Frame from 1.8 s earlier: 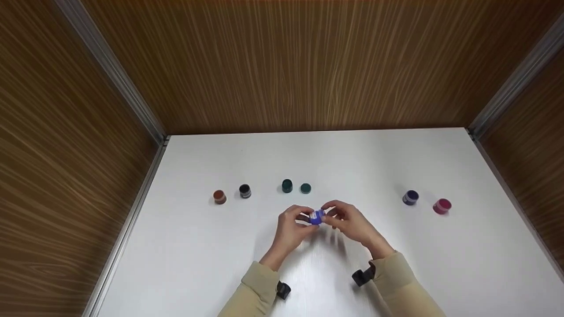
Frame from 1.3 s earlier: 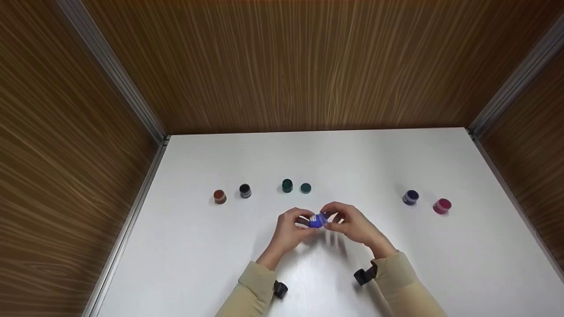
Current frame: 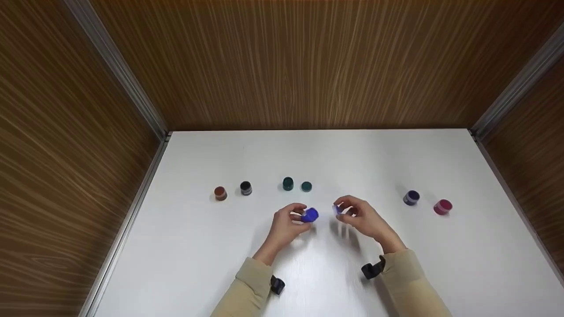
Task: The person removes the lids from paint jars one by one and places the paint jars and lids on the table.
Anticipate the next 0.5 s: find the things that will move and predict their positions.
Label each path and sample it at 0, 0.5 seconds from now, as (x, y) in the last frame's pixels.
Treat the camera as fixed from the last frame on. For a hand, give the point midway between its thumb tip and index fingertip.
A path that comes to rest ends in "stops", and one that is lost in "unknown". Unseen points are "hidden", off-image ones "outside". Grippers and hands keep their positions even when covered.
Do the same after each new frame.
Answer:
bright blue jar lid: (337, 210) (348, 202)
right hand: (340, 209) (351, 202)

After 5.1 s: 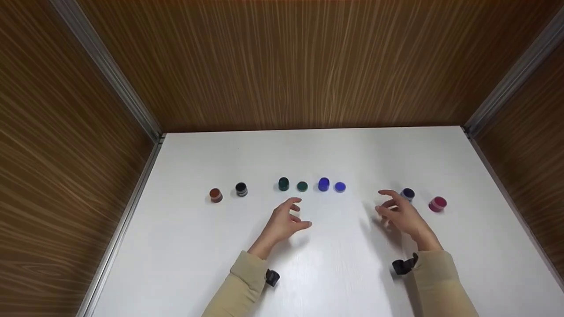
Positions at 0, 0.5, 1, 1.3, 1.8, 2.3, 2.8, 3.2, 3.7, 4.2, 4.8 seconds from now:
dark purple paint jar: (406, 196) (406, 196) (406, 197) (406, 196) (402, 197) (382, 203) (361, 203) (343, 204) (328, 207) (320, 208) (317, 209)
dark purple jar lid: (409, 193) (409, 193) (409, 192) (409, 192) (406, 194) (388, 200) (367, 200) (349, 202) (334, 204) (325, 206) (322, 208)
left hand: (311, 209) (308, 214) (307, 216) (306, 216) (304, 217) (305, 218) (311, 217) (321, 213) (328, 207) stops
right hand: (382, 198) (410, 190) (411, 190) (409, 191) (406, 193) (389, 197) (370, 200) (351, 201) (337, 203) (330, 204) (328, 204)

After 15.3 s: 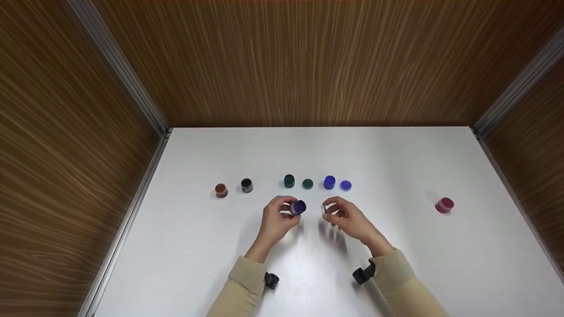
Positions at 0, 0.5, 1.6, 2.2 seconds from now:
dark purple paint jar: (298, 208) (280, 201) (283, 195) (284, 196)
dark purple jar lid: (323, 210) (324, 210) (311, 200) (308, 201)
left hand: (303, 206) (287, 200) (289, 194) (289, 196)
right hand: (327, 208) (328, 209) (314, 199) (313, 200)

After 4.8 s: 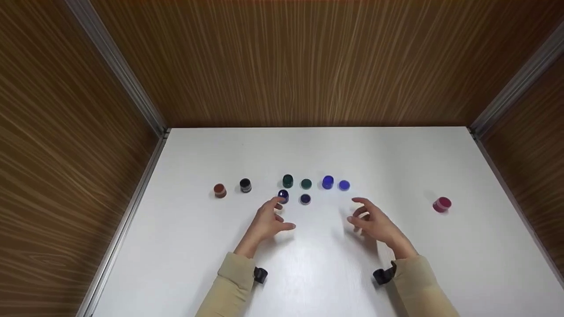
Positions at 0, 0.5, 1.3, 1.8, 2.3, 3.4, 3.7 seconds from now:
magenta paint jar: (442, 204) (442, 204) (442, 204) (442, 204) (442, 205) (392, 205) (369, 207)
left hand: (294, 210) (308, 216) (318, 218) (319, 218) (320, 218) (322, 218) (326, 217)
right hand: (355, 206) (400, 199) (451, 197) (445, 198) (444, 199) (399, 199) (378, 204)

